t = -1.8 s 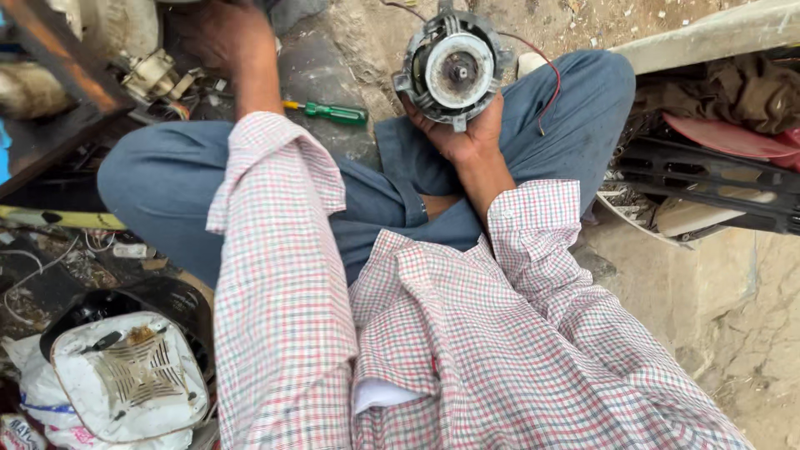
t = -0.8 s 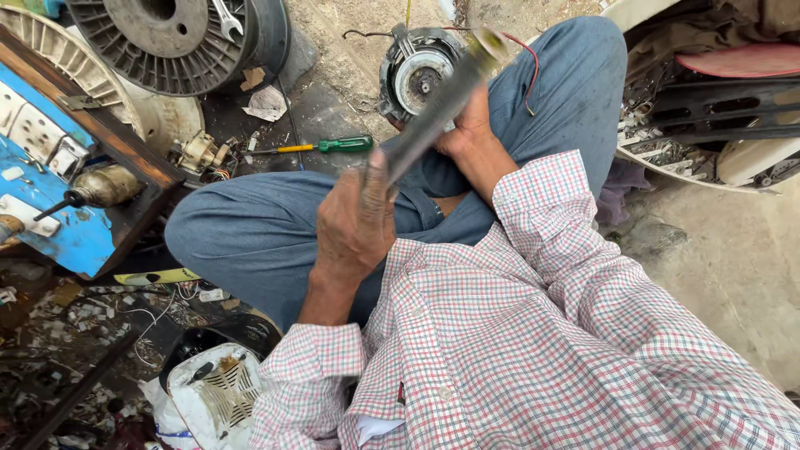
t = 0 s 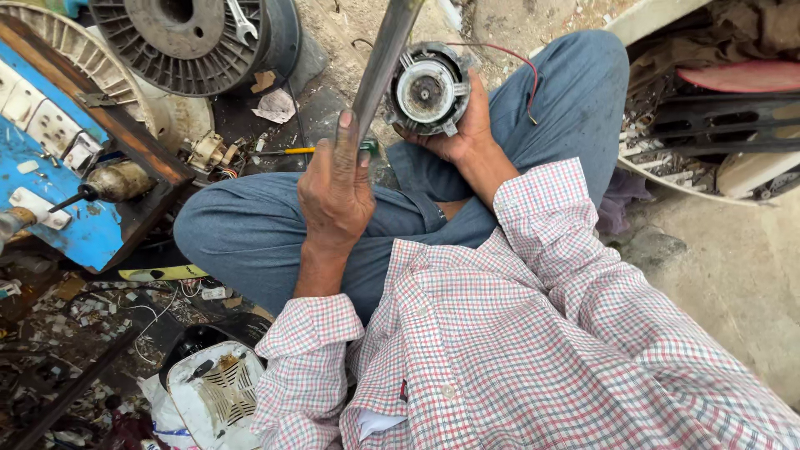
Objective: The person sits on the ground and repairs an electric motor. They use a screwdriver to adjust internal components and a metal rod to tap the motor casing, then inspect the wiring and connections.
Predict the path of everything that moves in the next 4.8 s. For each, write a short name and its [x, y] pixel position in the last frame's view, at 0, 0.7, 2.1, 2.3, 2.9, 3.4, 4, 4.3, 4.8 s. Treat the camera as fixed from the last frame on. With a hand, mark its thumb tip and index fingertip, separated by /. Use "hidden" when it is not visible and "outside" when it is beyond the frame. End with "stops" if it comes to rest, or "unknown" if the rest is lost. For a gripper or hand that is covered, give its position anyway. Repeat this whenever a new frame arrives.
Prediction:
electric motor with wires: [428, 89] [429, 80] [423, 94] [419, 102] [422, 108] [436, 164] [428, 167] [427, 167] [424, 217]
grey metal rod: [381, 65] [406, 88] [309, 98] stops
left hand: [367, 149]/[357, 104] [368, 155]/[374, 118] [421, 132]/[361, 97] [409, 125]/[355, 99] [423, 156]/[367, 106] [443, 256]/[369, 150] [438, 238]/[360, 160] [435, 238]/[362, 158] [435, 275]/[367, 173]
right hand: [467, 61]/[418, 65] [468, 61]/[421, 61] [466, 76]/[432, 61] [457, 83]/[435, 66] [470, 95]/[465, 48] [460, 218]/[489, 89] [450, 224]/[477, 90] [439, 221]/[483, 94] [410, 280]/[462, 188]

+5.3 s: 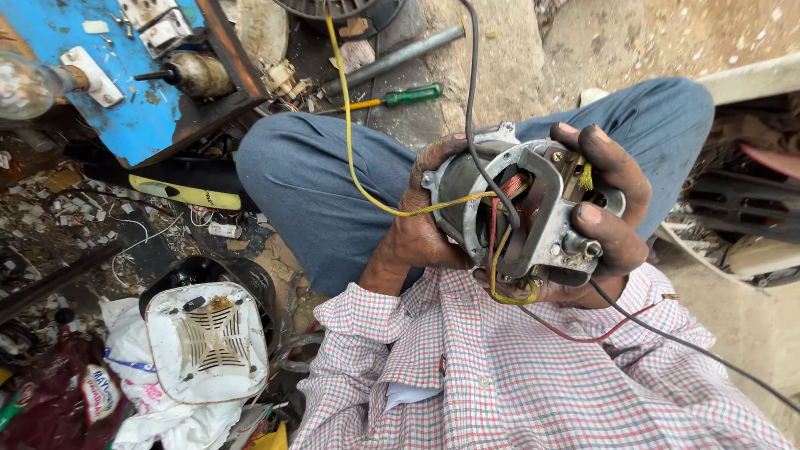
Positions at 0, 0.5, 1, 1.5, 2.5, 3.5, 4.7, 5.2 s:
electric motor with wires: [519, 210] [530, 138] [535, 129] [538, 131] [559, 122] [559, 120] [503, 127] [486, 120]
left hand: [466, 227]/[492, 160] [492, 270]/[416, 147] [507, 208]/[447, 134] [505, 202]/[447, 121] [459, 181]/[458, 188] [464, 183]/[465, 189] [490, 117]/[491, 106] unknown
right hand: [481, 270]/[589, 204] [623, 170]/[565, 83] [629, 142]/[588, 78] [628, 145]/[601, 82] [628, 154]/[610, 83] [624, 168]/[606, 88] [462, 168]/[532, 75] [457, 160]/[531, 69]

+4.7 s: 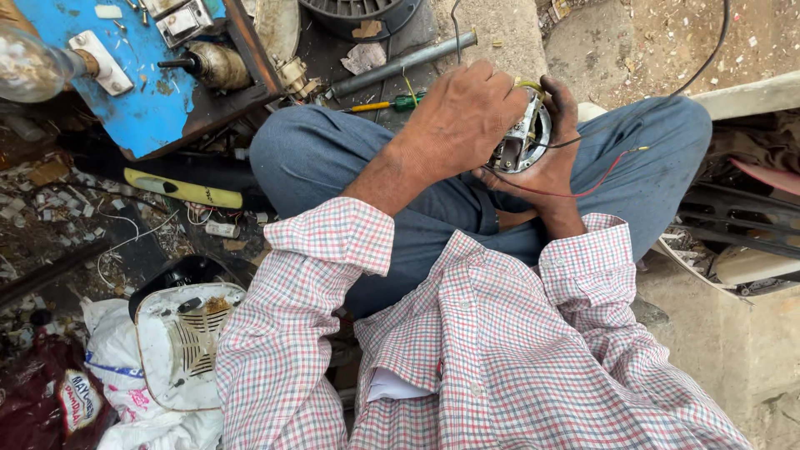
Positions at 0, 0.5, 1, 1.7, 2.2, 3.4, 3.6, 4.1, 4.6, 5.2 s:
electric motor with wires: [519, 131] [501, 124] [517, 117] [497, 117] [495, 117] [495, 119] [494, 118] [493, 119] [492, 122] [494, 115]
green-handled screwdriver: [395, 104] [395, 104] [395, 104] outside [457, 52] [496, 62] [498, 63] [495, 71] [514, 49] outside
right hand: [476, 170]/[547, 82] [471, 162]/[547, 76] [482, 153]/[567, 78] [464, 150]/[542, 77] [462, 153]/[536, 76] [459, 155]/[534, 75] [459, 156]/[532, 75] [458, 156]/[532, 75] [459, 158]/[531, 76] [463, 150]/[536, 70]

